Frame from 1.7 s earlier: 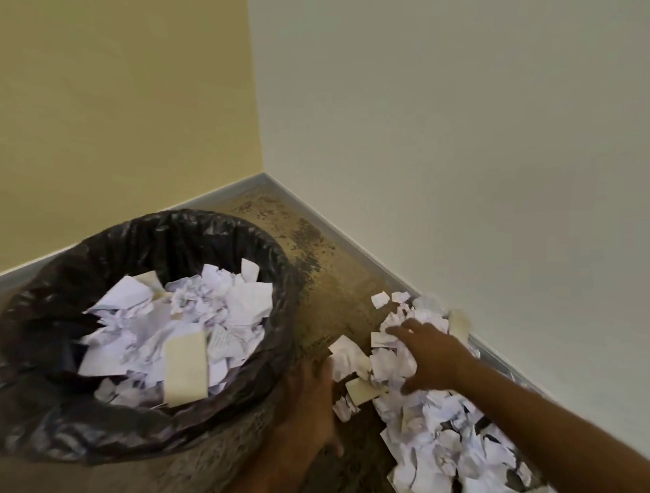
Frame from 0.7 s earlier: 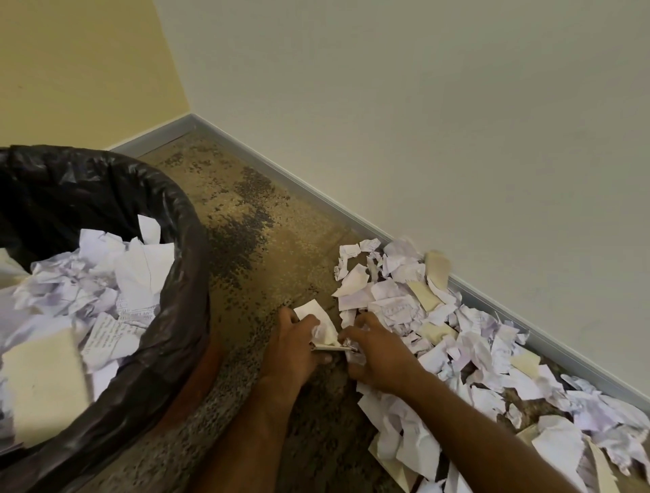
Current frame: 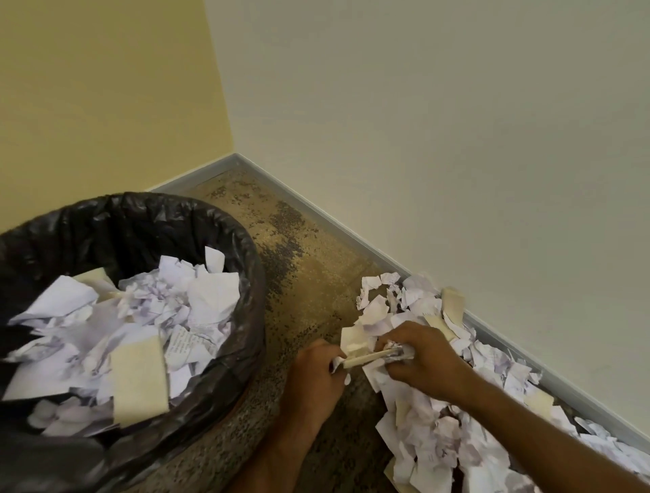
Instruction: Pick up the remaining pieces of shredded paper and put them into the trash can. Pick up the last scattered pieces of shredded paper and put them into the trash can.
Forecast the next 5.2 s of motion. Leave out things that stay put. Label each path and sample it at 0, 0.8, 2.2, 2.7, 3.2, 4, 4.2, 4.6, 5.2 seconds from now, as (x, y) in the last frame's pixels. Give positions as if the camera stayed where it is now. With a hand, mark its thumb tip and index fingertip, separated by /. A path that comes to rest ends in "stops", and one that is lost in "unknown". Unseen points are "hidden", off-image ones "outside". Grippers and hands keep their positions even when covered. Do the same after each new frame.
bunch of white and cream paper scraps: (368, 352) (90, 126) hidden hidden hidden hidden hidden hidden hidden
small bunch of white paper scraps: hidden hidden hidden (376, 357) (392, 355) (397, 295) (292, 220) (69, 289) hidden
crumpled bunch of white paper scraps: hidden hidden (403, 333) (413, 329) (411, 338) (440, 229) (332, 131) (126, 269) hidden
left hand: (349, 364)/(348, 364) (43, 206)/(33, 211) (311, 375)/(303, 348) (343, 352)/(350, 329) (392, 380)/(390, 333) (409, 296)/(409, 271) (296, 220)/(299, 188) (71, 324)/(64, 271) (33, 480)/(13, 286)
right hand: (383, 364)/(375, 349) (121, 142)/(73, 88) (342, 365)/(326, 352) (409, 334)/(425, 314) (405, 357)/(406, 340) (419, 237)/(422, 228) (299, 151)/(303, 135) (122, 280)/(117, 265) (164, 400)/(73, 326)

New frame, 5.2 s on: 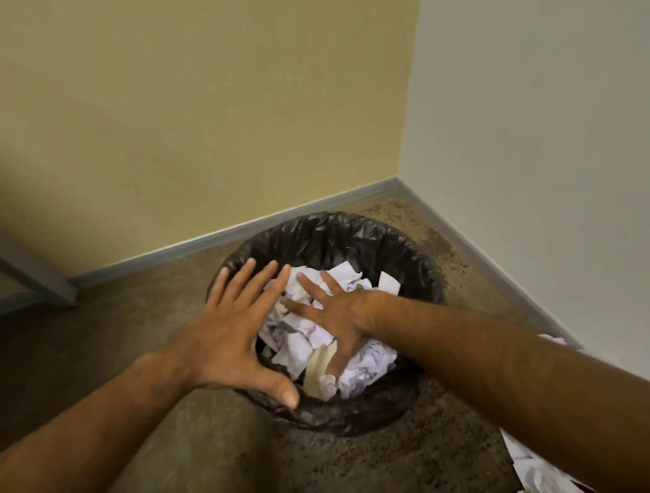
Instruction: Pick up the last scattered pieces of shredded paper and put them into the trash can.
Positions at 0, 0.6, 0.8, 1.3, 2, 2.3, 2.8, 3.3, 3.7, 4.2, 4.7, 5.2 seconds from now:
bunch of cream and white paper scraps: hidden hidden hidden hidden outside outside outside outside outside (292, 250) hidden hidden
bunch of cream and white paper scraps: hidden hidden hidden hidden outside outside outside outside outside (334, 254) (333, 301) hidden
left hand: (292, 400)/(287, 265) (294, 400)/(298, 275) (296, 400)/(300, 278) (450, 384)/(446, 290) outside outside outside outside outside (287, 261)/(303, 236) (543, 383)/(569, 295) outside
right hand: (333, 378)/(287, 297) (343, 367)/(293, 316) (345, 375)/(300, 301) (624, 395)/(629, 295) outside outside outside outside outside (345, 331)/(348, 251) outside outside

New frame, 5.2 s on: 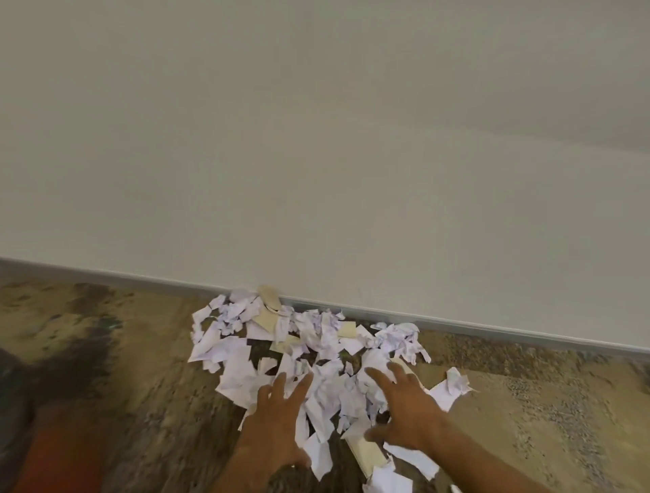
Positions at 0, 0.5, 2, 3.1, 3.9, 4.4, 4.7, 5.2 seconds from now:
bunch of white paper scraps: (310, 396) (316, 396) outside outside hidden hidden hidden hidden
crumpled bunch of white paper scraps: (355, 391) (347, 387) (139, 241) hidden hidden hidden hidden hidden
bunch of cream and white paper pieces: hidden hidden hidden (358, 450) (358, 450) (348, 437) (346, 435) (358, 432)
left hand: (316, 452)/(312, 366) (328, 439)/(326, 377) outside outside outside/(267, 399) (350, 490)/(327, 399) (336, 464)/(332, 423) (321, 448)/(320, 442)
right hand: (360, 433)/(362, 363) (342, 430)/(330, 377) (75, 265)/(83, 242) outside outside/(436, 432) outside/(356, 405) (343, 466)/(340, 422) (365, 454)/(358, 447)

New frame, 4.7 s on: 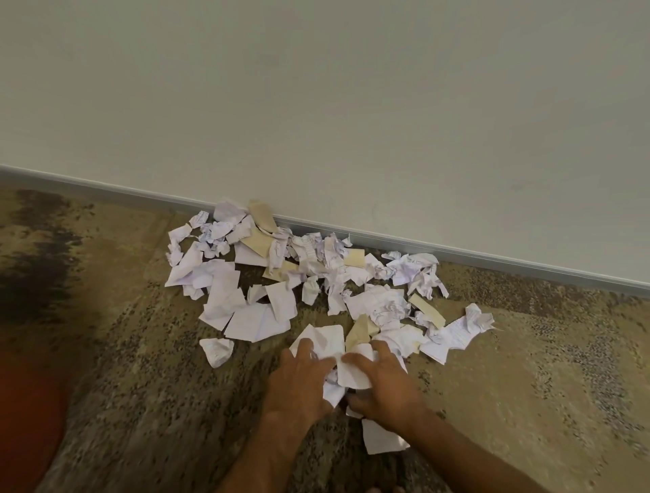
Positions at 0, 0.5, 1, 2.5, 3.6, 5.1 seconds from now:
bunch of cream and white paper pieces: (347, 366) (361, 364) (355, 254) hidden hidden hidden
bunch of crumpled white and cream paper: (388, 315) (388, 315) (388, 315) (388, 315) (347, 301) hidden
left hand: (336, 395)/(332, 353) (320, 379)/(318, 373) (265, 338)/(266, 327) (319, 346)/(297, 255) (330, 309)/(334, 294) unknown
right hand: (343, 398)/(341, 353) (368, 385)/(361, 380) (347, 296)/(350, 277) (397, 297)/(417, 233) (348, 318)/(349, 302) unknown

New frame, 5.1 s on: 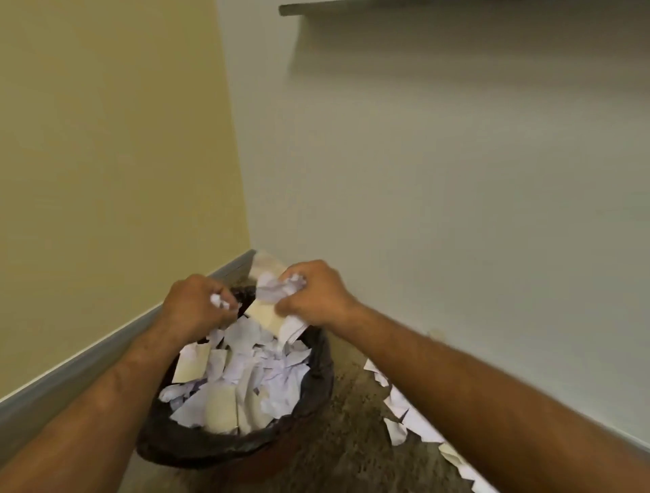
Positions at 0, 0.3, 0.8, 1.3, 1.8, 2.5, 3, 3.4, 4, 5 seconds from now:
bunch of crumpled white and cream paper: (276, 297) (245, 348) hidden hidden hidden hidden hidden hidden hidden hidden
bunch of white and tan paper scraps: (494, 397) (494, 397) (494, 397) (494, 397) (505, 404) (503, 406) (511, 358) (408, 282) (202, 345) hidden
bunch of crumpled white paper: (574, 433) (574, 433) (574, 433) (574, 433) (559, 423) (549, 440) (559, 391) (483, 292) (245, 345) hidden
left hand: (236, 322)/(233, 310) (218, 351)/(210, 304) (452, 347)/(451, 307) (505, 419)/(484, 366) (521, 429)/(507, 378) (505, 404)/(496, 385) (512, 360)/(506, 342) (401, 293)/(403, 275) (216, 364)/(199, 322) (446, 460)/(415, 395)
right hand: (275, 322)/(273, 295) (267, 367)/(272, 300) (525, 382)/(537, 345) outside (532, 425)/(556, 403) (546, 419)/(549, 417) (553, 362)/(555, 362) (465, 266)/(469, 267) (230, 352)/(237, 336) outside

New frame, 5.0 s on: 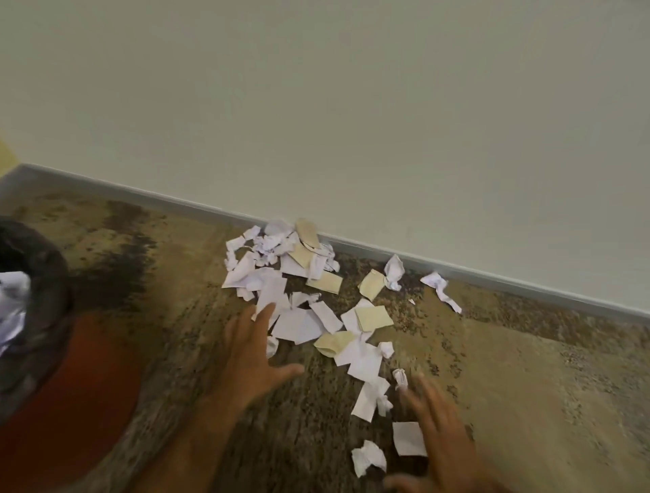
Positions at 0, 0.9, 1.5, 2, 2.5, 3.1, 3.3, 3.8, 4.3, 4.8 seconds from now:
bunch of white and cream paper scraps: (320, 333) (323, 317) (312, 321) (283, 232) outside outside hidden hidden hidden hidden
bunch of white paper pieces: (381, 401) (352, 316) (360, 304) (345, 197) hidden outside outside hidden hidden hidden
left hand: (309, 365)/(273, 302) (329, 327)/(311, 298) (309, 321)/(310, 315) (285, 223)/(277, 216) outside outside outside outside outside (89, 178)/(18, 78)
right hand: (379, 466)/(388, 391) (344, 337)/(347, 306) (363, 309)/(364, 315) (337, 156)/(334, 174) outside outside outside outside outside (64, 188)/(52, 147)

